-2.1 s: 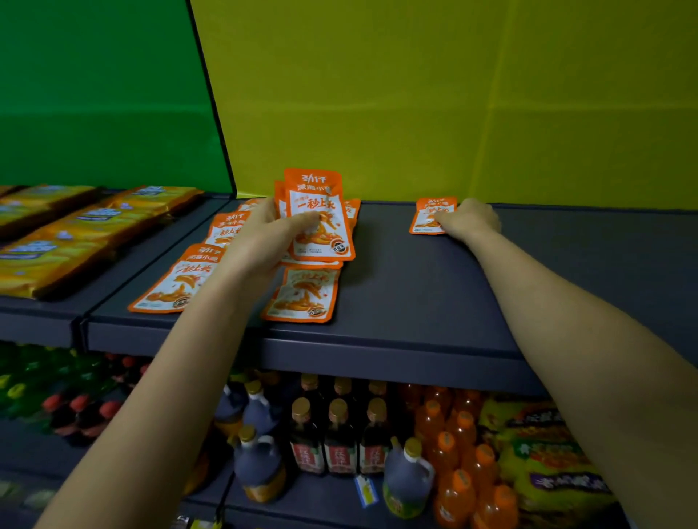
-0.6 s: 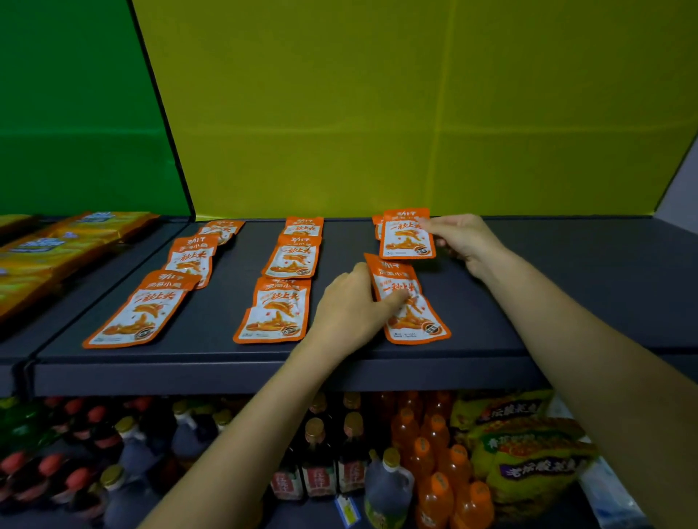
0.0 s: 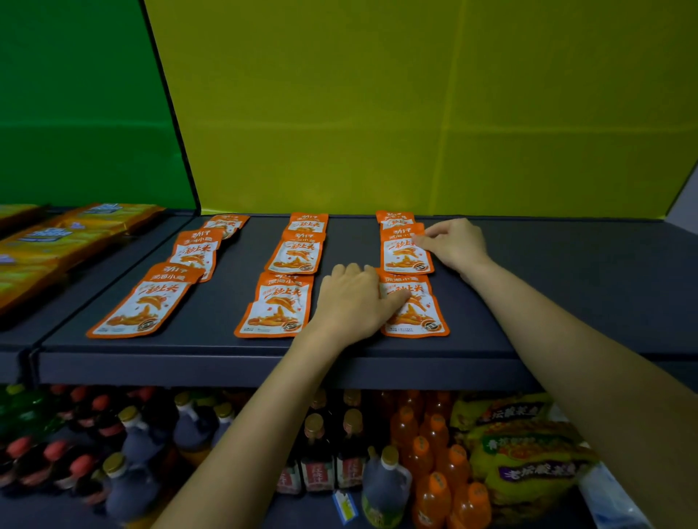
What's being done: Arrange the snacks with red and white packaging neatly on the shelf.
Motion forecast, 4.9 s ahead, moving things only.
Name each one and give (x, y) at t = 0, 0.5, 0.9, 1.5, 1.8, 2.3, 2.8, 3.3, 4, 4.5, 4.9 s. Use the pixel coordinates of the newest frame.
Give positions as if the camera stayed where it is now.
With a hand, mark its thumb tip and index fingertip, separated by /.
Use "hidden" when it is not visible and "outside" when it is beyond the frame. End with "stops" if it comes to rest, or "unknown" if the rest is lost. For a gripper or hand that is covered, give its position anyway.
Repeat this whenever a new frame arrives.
left hand: (407, 285)/(372, 269) (369, 256)/(361, 243) (90, 305)/(97, 295) outside unknown
right hand: (411, 233)/(423, 230) (423, 223)/(428, 220) (260, 257)/(245, 256) outside outside outside outside outside outside outside outside

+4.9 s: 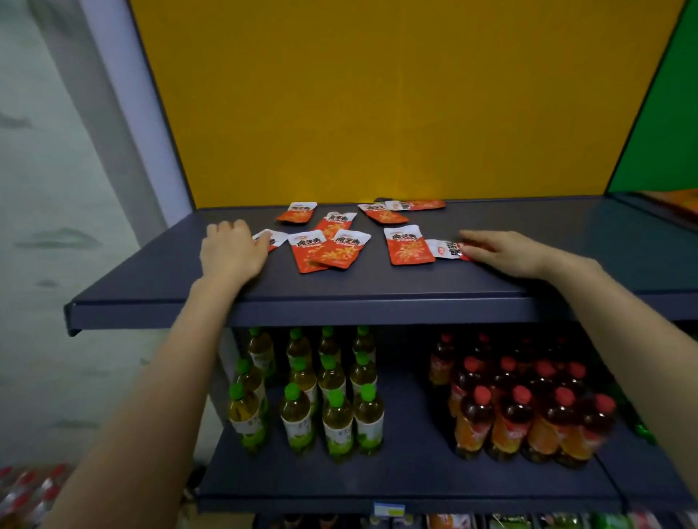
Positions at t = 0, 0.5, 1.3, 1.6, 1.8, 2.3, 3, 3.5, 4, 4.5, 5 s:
red and white snack packet: (453, 250) (482, 244) (420, 238) (430, 233) (437, 235) (458, 238) outside outside outside hidden hidden
red and white snack packet: (408, 245) (408, 245) (402, 244) (408, 242) (417, 244) (431, 242) outside outside outside outside outside
red and white snack packet: (341, 249) (341, 249) (341, 249) (341, 249) (374, 262) (378, 250) outside outside outside outside outside
red and white snack packet: (267, 240) (251, 254) (303, 238) (343, 231) (358, 241) (384, 240) (692, 260) outside outside outside outside
red and white snack packet: (308, 251) (308, 251) (291, 248) (336, 240) (371, 240) (473, 242) (673, 246) outside outside hidden hidden
left hand: (266, 228)/(239, 227) (277, 251)/(253, 245) (320, 241)/(302, 236) (360, 232)/(351, 230) (378, 243)/(335, 224) (396, 251)/(365, 220) outside outside outside outside outside
right hand: (462, 250)/(459, 234) (459, 242)/(475, 231) (401, 234)/(422, 228) (411, 230)/(427, 226) (421, 234)/(436, 225) (441, 236)/(458, 220) outside outside outside unknown

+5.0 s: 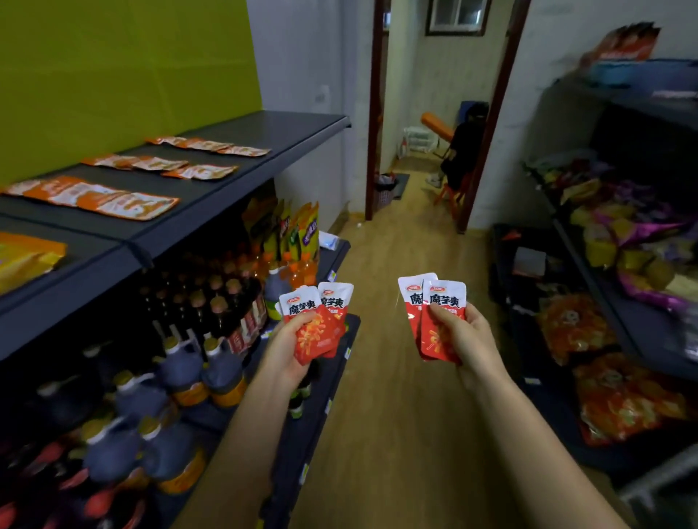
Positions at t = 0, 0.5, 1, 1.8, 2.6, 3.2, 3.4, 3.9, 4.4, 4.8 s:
red and white snack packet: (443, 320) (406, 202) (364, 151) (256, 102) (210, 130) stops
red and white snack packet: (413, 309) (386, 196) (349, 152) (238, 111) (208, 114) (215, 116) (221, 115) (243, 131) stops
red and white snack packet: (336, 311) (357, 199) hidden hidden hidden hidden hidden (230, 96) (236, 94) (252, 90)
red and white snack packet: (309, 323) (341, 208) (341, 150) (243, 102) (211, 103) (217, 104) (222, 103) (217, 108) (226, 104) (243, 96)
red and white snack packet: hidden hidden (321, 149) (213, 101) hidden hidden hidden (190, 108) (199, 105) (220, 98)
left hand: (319, 314)/(323, 306) (348, 206)/(344, 201) (343, 148)/(338, 145) (233, 104)/(225, 97) (200, 109)/(202, 104) (210, 106)/(203, 103) (215, 104)/(206, 102) (208, 107)/(198, 108) (212, 106)/(212, 105) (231, 97)/(231, 96)
right hand: (429, 303)/(431, 295) (399, 195)/(398, 190) (358, 144)/(356, 142) (248, 97)/(250, 95) (208, 123)/(211, 124) (208, 88)/(223, 115) (215, 106)/(231, 117) (240, 121)/(246, 132) (241, 126)/(254, 131) (235, 92)/(245, 113)

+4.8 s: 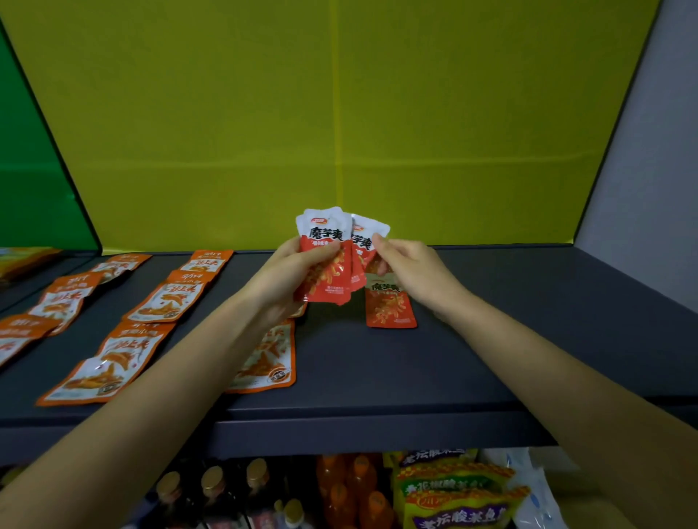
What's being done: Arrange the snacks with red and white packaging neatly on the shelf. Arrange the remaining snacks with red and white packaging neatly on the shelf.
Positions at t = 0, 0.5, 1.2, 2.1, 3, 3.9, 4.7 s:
red and white snack packet: (365, 248) (400, 338) (404, 359) (404, 359) (404, 359) (404, 359) hidden
red and white snack packet: (326, 256) (295, 261) (333, 267) (474, 255) (478, 254) hidden hidden
red and white snack packet: (308, 242) (309, 247) (310, 254) (417, 272) (484, 295) hidden hidden
left hand: (342, 243)/(350, 240) (310, 249)/(320, 257) (340, 260)/(342, 263) (419, 264)/(425, 262) (491, 285)/(474, 290) (295, 320)/(269, 309) unknown
right hand: (372, 234)/(377, 273) (400, 299)/(416, 328) (403, 294)/(432, 323) (465, 244)/(487, 263) (494, 247)/(512, 265) (446, 274)/(424, 270) outside

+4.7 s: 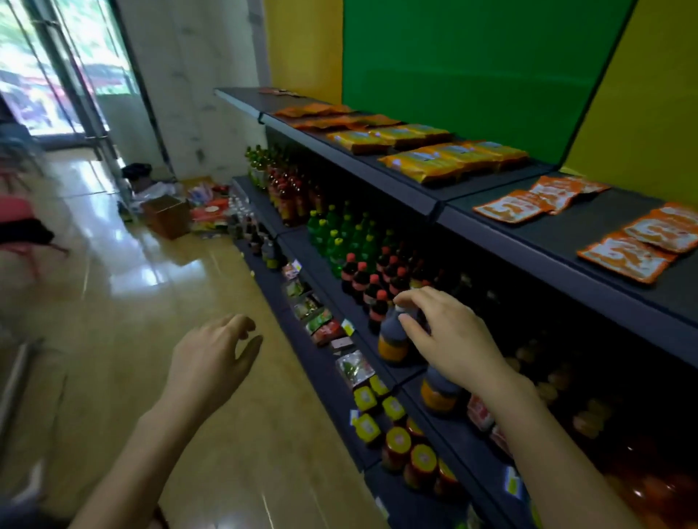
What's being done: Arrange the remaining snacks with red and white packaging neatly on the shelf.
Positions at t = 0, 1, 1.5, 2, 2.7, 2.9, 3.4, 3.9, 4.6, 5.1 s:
left hand: (261, 338)/(254, 328) (176, 226)/(170, 227) (134, 183)/(130, 185) (149, 163)/(148, 165) (178, 130)/(176, 131) (188, 113)/(189, 116) (222, 84)/(224, 86) (266, 80)/(266, 84) (267, 86)/(266, 84) (270, 91)/(273, 88)
right hand: (399, 305)/(391, 290) (261, 202)/(259, 198) (207, 172)/(209, 170) (200, 153)/(203, 153) (212, 123)/(214, 124) (214, 110)/(217, 110) (239, 86)/(243, 86) (288, 88)/(294, 90) (286, 91)/(297, 90) (277, 90)/(284, 93)

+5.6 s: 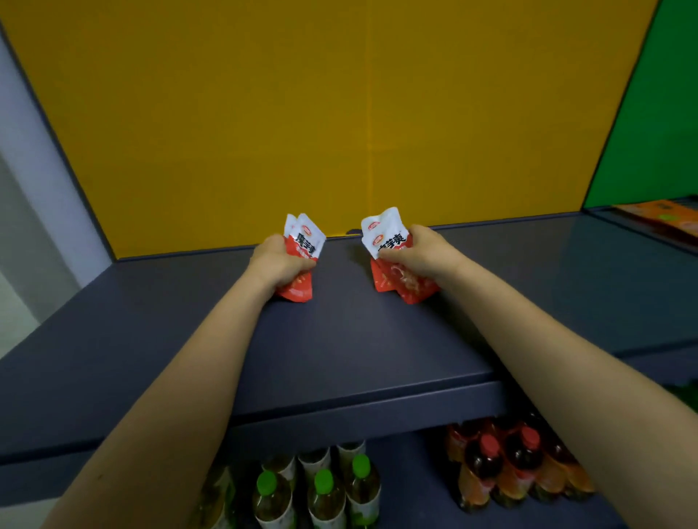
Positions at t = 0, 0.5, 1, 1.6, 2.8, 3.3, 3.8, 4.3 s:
red and white snack packet: (302, 255) (508, 267) outside outside outside outside outside outside
red and white snack packet: (380, 257) outside outside outside outside outside outside outside
red and white snack packet: (399, 256) outside outside outside outside outside outside outside
left hand: (316, 261)/(298, 249) (557, 266)/(559, 251) outside outside outside outside outside outside
right hand: (378, 250)/(389, 243) outside outside outside outside outside outside outside

